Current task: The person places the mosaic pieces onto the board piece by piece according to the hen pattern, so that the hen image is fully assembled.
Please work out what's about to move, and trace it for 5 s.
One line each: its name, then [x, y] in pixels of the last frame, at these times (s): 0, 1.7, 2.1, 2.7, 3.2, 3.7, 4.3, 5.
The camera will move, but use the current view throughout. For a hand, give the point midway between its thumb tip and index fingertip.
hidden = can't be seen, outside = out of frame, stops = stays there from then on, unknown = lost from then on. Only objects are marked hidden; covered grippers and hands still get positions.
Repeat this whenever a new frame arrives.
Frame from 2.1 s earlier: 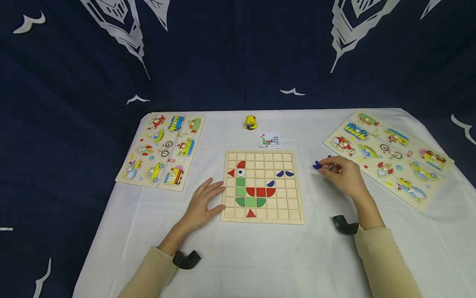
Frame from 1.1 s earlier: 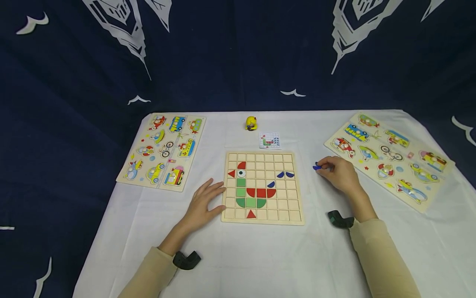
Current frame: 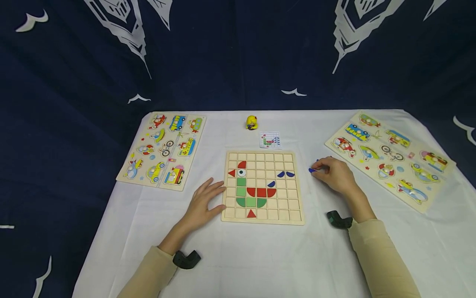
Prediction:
blue semicircle mosaic piece: [312, 171] [282, 183] stops
blue semicircle mosaic piece: hidden [339, 174] [339, 174] [339, 174] [339, 174] [339, 174] [319, 175] [292, 182]
right hand: [318, 171] [285, 185] [297, 180] [337, 173] [346, 176] [345, 176] [326, 176] [298, 184]

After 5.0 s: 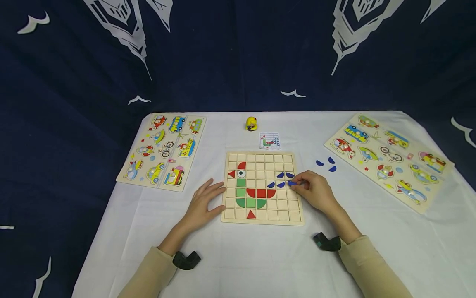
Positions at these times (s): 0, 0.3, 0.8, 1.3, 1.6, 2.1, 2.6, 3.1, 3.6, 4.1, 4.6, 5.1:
blue semicircle mosaic piece: [332, 169] [332, 169] [332, 169] [332, 169] [332, 169] [332, 169] [330, 168] [316, 171] [287, 189] [282, 194] stops
right hand: [298, 184] [297, 184] [316, 173] [337, 167] [336, 168] [338, 170] [336, 170] [322, 173] [292, 191] [288, 194] [310, 175] [326, 163]

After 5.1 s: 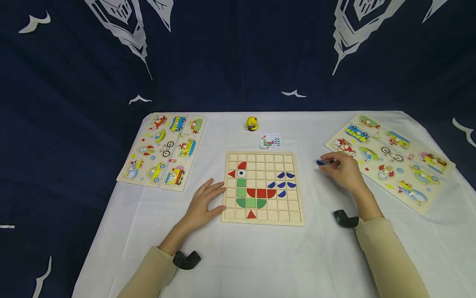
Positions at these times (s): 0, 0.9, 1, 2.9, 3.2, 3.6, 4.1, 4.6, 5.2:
blue semicircle mosaic piece: [321, 163] [320, 162] [320, 162] [293, 195] stops
right hand: [326, 163] [326, 164] [326, 164] [304, 187] [314, 175] [334, 159] [339, 161] [338, 161] unknown

